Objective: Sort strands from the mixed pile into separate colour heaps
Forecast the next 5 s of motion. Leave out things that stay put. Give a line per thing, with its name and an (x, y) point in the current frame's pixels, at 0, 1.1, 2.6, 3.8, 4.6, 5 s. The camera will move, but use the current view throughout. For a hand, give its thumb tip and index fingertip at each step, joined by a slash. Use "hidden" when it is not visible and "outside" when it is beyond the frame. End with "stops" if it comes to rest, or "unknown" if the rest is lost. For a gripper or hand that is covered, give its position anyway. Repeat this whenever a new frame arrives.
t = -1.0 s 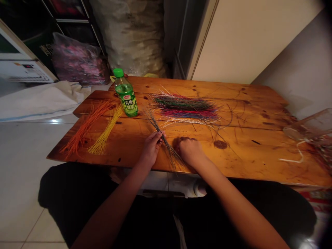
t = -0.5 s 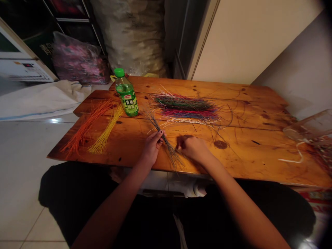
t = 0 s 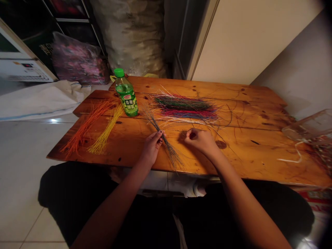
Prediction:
right hand: (187, 138)/(187, 138) (175, 140)/(176, 141) (170, 138)/(169, 140) (173, 138)/(174, 128) (174, 137)/(174, 128) (177, 135)/(175, 133)

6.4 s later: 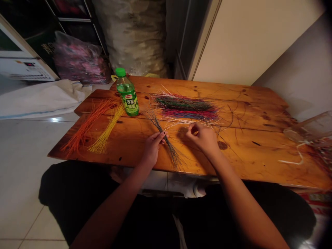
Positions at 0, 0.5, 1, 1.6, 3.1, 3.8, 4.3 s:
left hand: (165, 134)/(167, 134) (165, 134)/(167, 134) (169, 137)/(171, 139) (171, 138)/(171, 140) (168, 134)/(170, 133) (166, 135)/(165, 135) (162, 134)/(162, 134)
right hand: (189, 130)/(190, 131) (214, 115)/(219, 111) (179, 129)/(181, 125) (171, 131)/(172, 128) (170, 134)/(169, 141) (168, 136)/(168, 143) (171, 134)/(167, 142)

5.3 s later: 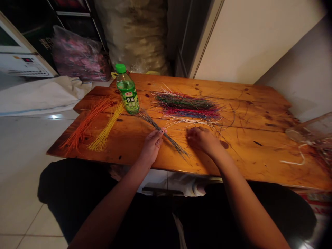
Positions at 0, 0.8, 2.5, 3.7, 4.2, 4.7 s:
left hand: (163, 132)/(163, 131) (163, 132)/(164, 131) (167, 138)/(164, 135) (166, 134)/(165, 134) (168, 135)/(171, 137) (168, 135)/(169, 136)
right hand: (191, 137)/(189, 134) (202, 132)/(195, 128) (167, 150)/(158, 149) (176, 134)/(173, 134) (166, 140)/(166, 147) (168, 137)/(168, 146)

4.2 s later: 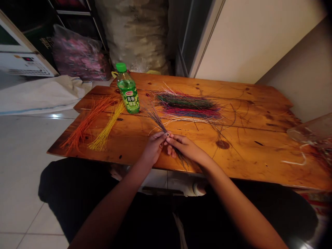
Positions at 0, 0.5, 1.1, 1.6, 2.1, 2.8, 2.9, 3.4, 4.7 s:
left hand: (169, 135)/(172, 137) (168, 134)/(170, 135) (166, 133)/(165, 132) (165, 132)/(165, 131) (166, 133)/(165, 131) (166, 133)/(166, 132) (167, 134)/(167, 133) (172, 136)/(172, 135) (171, 136)/(171, 137)
right hand: (166, 139)/(167, 147) (169, 137)/(168, 146) (174, 133)/(172, 138) (184, 138)/(182, 136) (184, 142)/(184, 144) (186, 138)/(186, 139) (186, 138)/(185, 138) (174, 135)/(175, 135) (172, 133)/(172, 133)

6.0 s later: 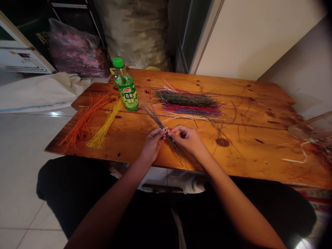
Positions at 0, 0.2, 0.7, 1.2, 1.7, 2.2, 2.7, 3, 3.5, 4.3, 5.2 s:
bundle of dark grey strands: (167, 133) (166, 134) (166, 133) (166, 134) (165, 133) (166, 134) (166, 135) (166, 134) (167, 133) (175, 129) (176, 129)
left hand: (166, 131)/(165, 130) (166, 131)/(165, 130) (166, 131)/(166, 129) (166, 131)/(165, 130) (165, 130)/(165, 129) (166, 130)/(166, 130) (167, 131)/(169, 132) (166, 130)/(169, 131) (166, 130)/(169, 130) (160, 127)/(159, 125) (156, 124)/(157, 129)
right hand: (170, 134)/(170, 135) (170, 134)/(170, 136) (170, 134)/(170, 135) (169, 133)/(170, 135) (169, 135)/(169, 136) (170, 137)/(170, 137) (169, 137)/(166, 143) (168, 138)/(168, 144) (168, 137)/(166, 141) (175, 131)/(174, 138) (176, 131)/(176, 139)

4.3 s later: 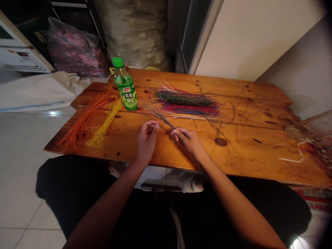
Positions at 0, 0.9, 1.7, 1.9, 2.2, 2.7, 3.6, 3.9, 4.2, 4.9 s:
bundle of dark grey strands: (174, 129) (175, 129) (200, 117) (200, 118) (191, 120) (169, 134) (155, 131) (158, 135) (159, 136) (150, 134)
left hand: (159, 126)/(158, 124) (155, 124)/(156, 128) (138, 119)/(139, 121) (135, 121)/(137, 120) (149, 123)/(158, 124) (169, 135)/(174, 133) (155, 130)/(157, 130) (158, 135)/(160, 135) (158, 135)/(159, 136) (149, 129)/(147, 129)
right hand: (174, 130)/(173, 138) (175, 131)/(175, 138) (198, 119)/(197, 125) (197, 119)/(197, 126) (190, 122)/(187, 127) (171, 137)/(170, 143) (171, 134)/(164, 137) (169, 132)/(168, 122) (169, 138)/(166, 130) (161, 155)/(165, 134)

